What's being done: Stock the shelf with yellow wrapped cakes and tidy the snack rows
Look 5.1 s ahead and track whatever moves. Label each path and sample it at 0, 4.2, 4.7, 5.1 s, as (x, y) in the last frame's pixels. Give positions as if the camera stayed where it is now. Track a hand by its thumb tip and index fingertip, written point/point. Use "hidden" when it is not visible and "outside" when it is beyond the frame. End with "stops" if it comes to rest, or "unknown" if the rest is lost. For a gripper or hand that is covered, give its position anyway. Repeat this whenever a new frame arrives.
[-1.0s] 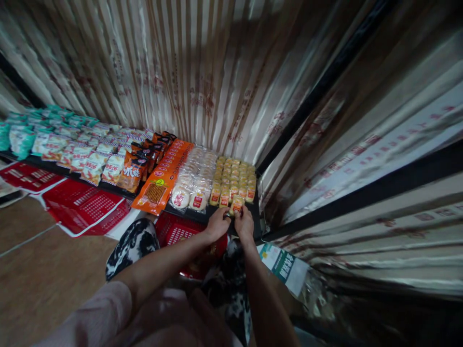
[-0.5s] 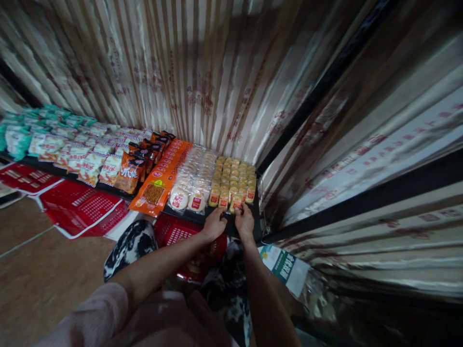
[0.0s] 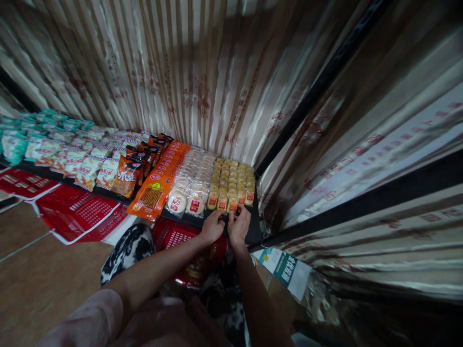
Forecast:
yellow wrapped cake: hidden (187, 247) (192, 246) (203, 242)
left hand: (220, 223)/(226, 213) (185, 256)/(187, 249) (188, 257)/(191, 247) (198, 252)/(201, 246)

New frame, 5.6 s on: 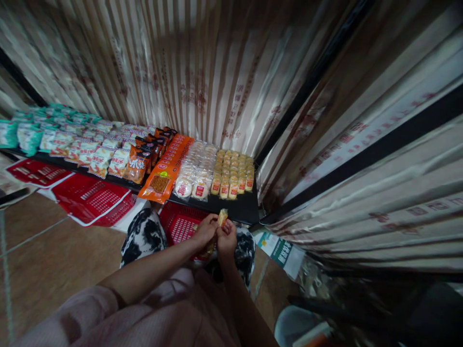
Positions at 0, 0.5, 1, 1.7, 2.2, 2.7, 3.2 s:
yellow wrapped cake: (222, 218) (239, 207) (247, 197) (244, 191) stops
left hand: (216, 224)/(221, 220) (232, 213)/(236, 207) (232, 209)/(239, 199) stops
right hand: (219, 225)/(225, 220) (235, 213)/(242, 209) (245, 202)/(251, 199) (243, 194)/(247, 190) stops

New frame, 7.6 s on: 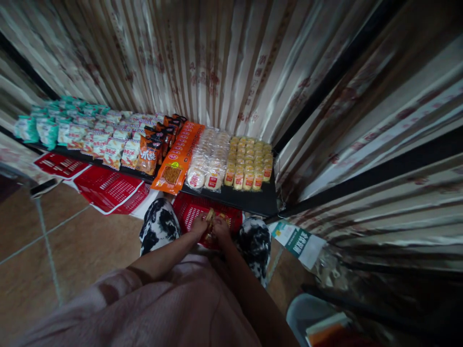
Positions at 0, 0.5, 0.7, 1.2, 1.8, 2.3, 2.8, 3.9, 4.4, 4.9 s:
yellow wrapped cake: (210, 216) (218, 215) (218, 215) (221, 215) (232, 218) (244, 209) (251, 201) (269, 182) (274, 180) (271, 177)
left hand: (209, 222)/(210, 215) (213, 226)/(215, 216) (214, 226)/(216, 216) (215, 227)/(220, 214) (220, 217)/(229, 206) (236, 210)/(242, 199) (247, 201)/(253, 194) (254, 197)/(263, 186) stops

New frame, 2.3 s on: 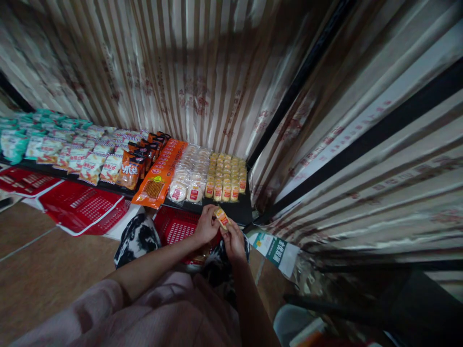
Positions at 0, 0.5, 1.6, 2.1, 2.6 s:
yellow wrapped cake: (222, 219) (228, 211) (243, 193) (247, 191) (245, 189)
left hand: (215, 220)/(220, 209) (225, 211)/(229, 204) (231, 207)/(239, 197) stops
right hand: (227, 224)/(226, 218) (230, 217)/(233, 213) (244, 198)/(246, 193) (246, 193)/(253, 190) (243, 191)/(249, 188)

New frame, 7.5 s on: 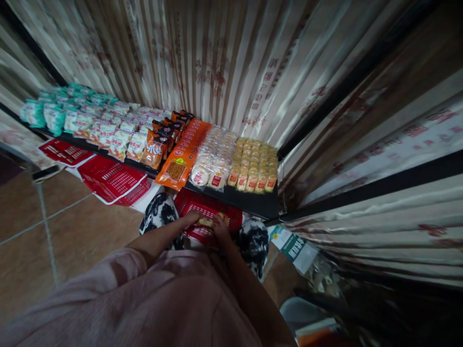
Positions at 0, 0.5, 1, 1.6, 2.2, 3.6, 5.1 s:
yellow wrapped cake: (206, 222) (208, 220) (214, 220) (217, 218) (226, 213) (240, 193) (234, 183)
left hand: (206, 214)/(205, 218) (205, 212)/(206, 217) (210, 221)/(213, 224) (212, 217)/(218, 224) (223, 215)/(226, 211) (231, 195)/(234, 188) (230, 194)/(235, 189)
right hand: (209, 221)/(208, 216) (211, 224)/(212, 214) (219, 217)/(220, 212) (224, 214)/(224, 213) (234, 211)/(232, 215) (237, 194)/(242, 192) (234, 194)/(235, 186)

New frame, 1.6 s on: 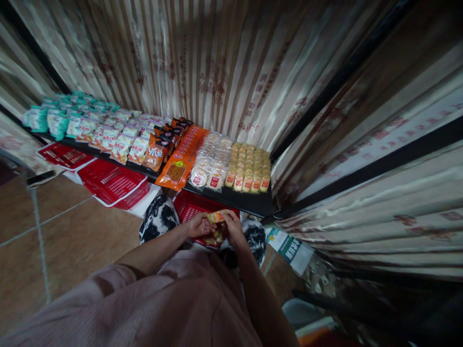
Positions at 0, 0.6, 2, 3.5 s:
yellow wrapped cake: (216, 217) (224, 212) (236, 192) (231, 184)
left hand: (210, 216)/(217, 223) (221, 213)/(224, 210) (228, 194)/(231, 188) (228, 194)/(232, 190)
right hand: (222, 212)/(222, 212) (232, 209)/(230, 214) (234, 193)/(238, 191) (231, 194)/(232, 186)

